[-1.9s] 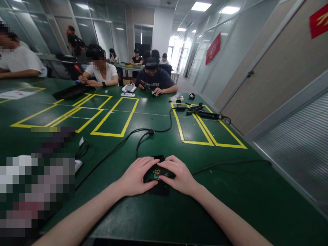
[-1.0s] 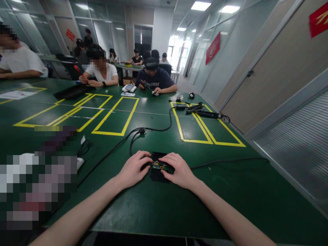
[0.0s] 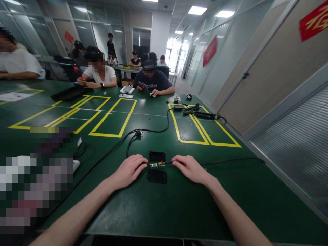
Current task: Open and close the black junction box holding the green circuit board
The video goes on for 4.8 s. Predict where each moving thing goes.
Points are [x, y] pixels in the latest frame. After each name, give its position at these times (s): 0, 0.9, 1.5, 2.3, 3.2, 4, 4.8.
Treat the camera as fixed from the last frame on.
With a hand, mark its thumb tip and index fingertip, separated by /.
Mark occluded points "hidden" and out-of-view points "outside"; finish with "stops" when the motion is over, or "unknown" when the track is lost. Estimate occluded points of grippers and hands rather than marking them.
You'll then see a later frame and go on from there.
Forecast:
green circuit board with black power cord: [157, 164] [157, 168] [158, 170] [160, 171] hidden hidden hidden
black junction box lid: [157, 156] [157, 156] [157, 156] [158, 161] [159, 171] [159, 168] [157, 167]
left hand: [161, 165]/[163, 166] [162, 168]/[165, 168] [163, 175]/[167, 172] [165, 176]/[170, 170] [166, 179]/[171, 170] [168, 174]/[172, 166] [170, 173]/[172, 166]
right hand: [187, 163]/[186, 167] [183, 164]/[183, 170] [180, 165]/[182, 170] [181, 163]/[175, 155] [179, 180]/[179, 174] [174, 176]/[171, 168] [173, 174]/[172, 167]

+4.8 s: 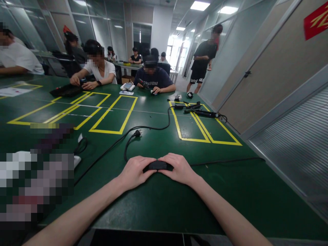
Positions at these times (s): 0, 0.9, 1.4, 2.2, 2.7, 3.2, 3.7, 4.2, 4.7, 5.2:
green circuit board with black power cord: hidden hidden hidden hidden hidden [220, 141] [220, 141] [218, 140] [224, 139] [204, 149]
black junction box base: [158, 167] [158, 170] [162, 170] [218, 131] [222, 142] [220, 143] [220, 143] [220, 143] [220, 143] [204, 152]
black junction box lid: [158, 164] [158, 166] [162, 167] [219, 128] [222, 140] [228, 142] [227, 142] hidden hidden hidden
left hand: [171, 170]/[173, 163] [172, 171]/[175, 163] [172, 170]/[177, 163] [166, 165]/[171, 163] [167, 167]/[171, 165] [166, 167]/[169, 167] [167, 168]/[169, 168] stops
right hand: [173, 171]/[172, 164] [175, 171]/[174, 165] [176, 176]/[179, 167] [233, 134]/[240, 135] [233, 143]/[238, 140] [244, 141]/[244, 141] [235, 141]/[241, 139] [232, 142]/[236, 142] [238, 141]/[242, 139] unknown

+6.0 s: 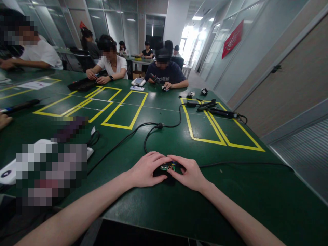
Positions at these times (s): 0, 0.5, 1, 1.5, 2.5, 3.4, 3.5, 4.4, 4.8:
black junction box base: [167, 176] [166, 177] [166, 177] [166, 177] [166, 177] [166, 177] [169, 171] [168, 168] [168, 168]
left hand: [181, 177]/[188, 161] [179, 168]/[183, 162] [177, 166]/[181, 164] [176, 165]/[179, 164] [175, 158]/[177, 159] [172, 170]/[175, 172] [171, 167]/[175, 169] [173, 162]/[176, 166] [175, 161]/[177, 161]
right hand: [185, 170]/[181, 159] [186, 167]/[181, 160] [187, 165]/[183, 162] [191, 162]/[191, 164] [187, 165]/[183, 159] [194, 169]/[196, 172] [193, 168]/[193, 170] [194, 165]/[193, 167] [193, 162]/[194, 169]

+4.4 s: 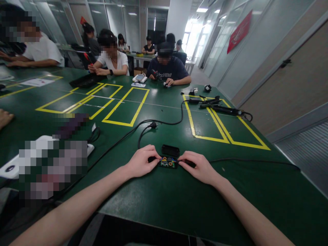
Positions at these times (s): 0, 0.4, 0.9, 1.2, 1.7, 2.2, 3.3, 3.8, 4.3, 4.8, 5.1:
black junction box base: [168, 165] [168, 165] [168, 165] [167, 165] [168, 166] [167, 168] [167, 167] [168, 169] [169, 169] [170, 168] [174, 170]
black junction box lid: [171, 151] [171, 151] [171, 151] [170, 150] [170, 157] [168, 160] [168, 162] [169, 165] [169, 165] [170, 164] [175, 166]
left hand: [174, 159]/[176, 163] [175, 158]/[178, 158] [175, 158]/[180, 155] [176, 158]/[180, 156] [174, 158]/[172, 159] [172, 163]/[172, 162] [175, 168]/[179, 159] [181, 170]/[181, 163] [184, 170]/[186, 161] [185, 171]/[189, 159] [183, 168]/[192, 162]
right hand: [195, 162]/[194, 164] [193, 159]/[195, 167] [194, 157]/[192, 149] [193, 157]/[191, 149] [193, 158]/[190, 156] [192, 168]/[190, 162] [190, 170]/[187, 164] [187, 170]/[183, 164] [185, 171]/[183, 164] [188, 169]/[185, 163] [188, 173]/[187, 162]

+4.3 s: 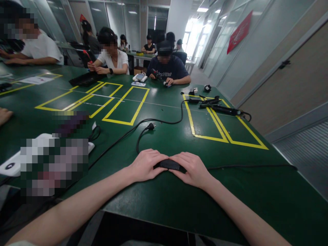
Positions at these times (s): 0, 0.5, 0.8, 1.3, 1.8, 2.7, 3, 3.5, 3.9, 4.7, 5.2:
green circuit board with black power cord: hidden hidden hidden hidden hidden hidden [229, 137] [229, 137] [229, 137] [241, 140] [205, 153]
black junction box base: [170, 167] [170, 167] [175, 168] [175, 166] [253, 127] [234, 138] [230, 139] [230, 139] [230, 139] [230, 139] [204, 153]
black junction box lid: [170, 163] [170, 163] [175, 164] [176, 162] [254, 124] [241, 134] [239, 136] [239, 139] [237, 138] hidden hidden
left hand: [184, 169]/[185, 160] [185, 169]/[189, 158] [183, 167]/[192, 161] [182, 165]/[192, 157] [182, 166]/[191, 160] [181, 169]/[187, 166] [181, 169]/[186, 166] [181, 169]/[185, 168] stops
right hand: [185, 169]/[183, 162] [188, 168]/[185, 162] [188, 172]/[187, 161] [188, 168]/[191, 163] [267, 130]/[276, 135] unknown

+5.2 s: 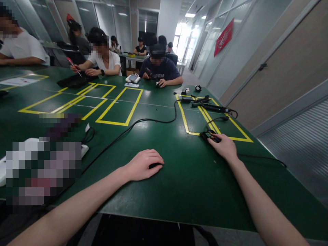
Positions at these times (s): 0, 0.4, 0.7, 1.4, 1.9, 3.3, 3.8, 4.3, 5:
green circuit board with black power cord: [200, 150] [164, 167] [164, 164] [164, 162] [162, 157] [164, 161] [163, 156] stops
black junction box base: [198, 151] [163, 172] [166, 175] [166, 175] [166, 167] [166, 165] [164, 159] stops
black junction box lid: hidden [163, 155] [163, 153] [164, 150] [164, 147] stops
left hand: [178, 166]/[181, 166] [180, 175]/[182, 161] [178, 174]/[183, 157] [171, 158]/[174, 158] [171, 153]/[172, 152] [171, 162]/[166, 165] [169, 155]/[168, 156] [169, 155]/[170, 155] [170, 154]/[170, 158]

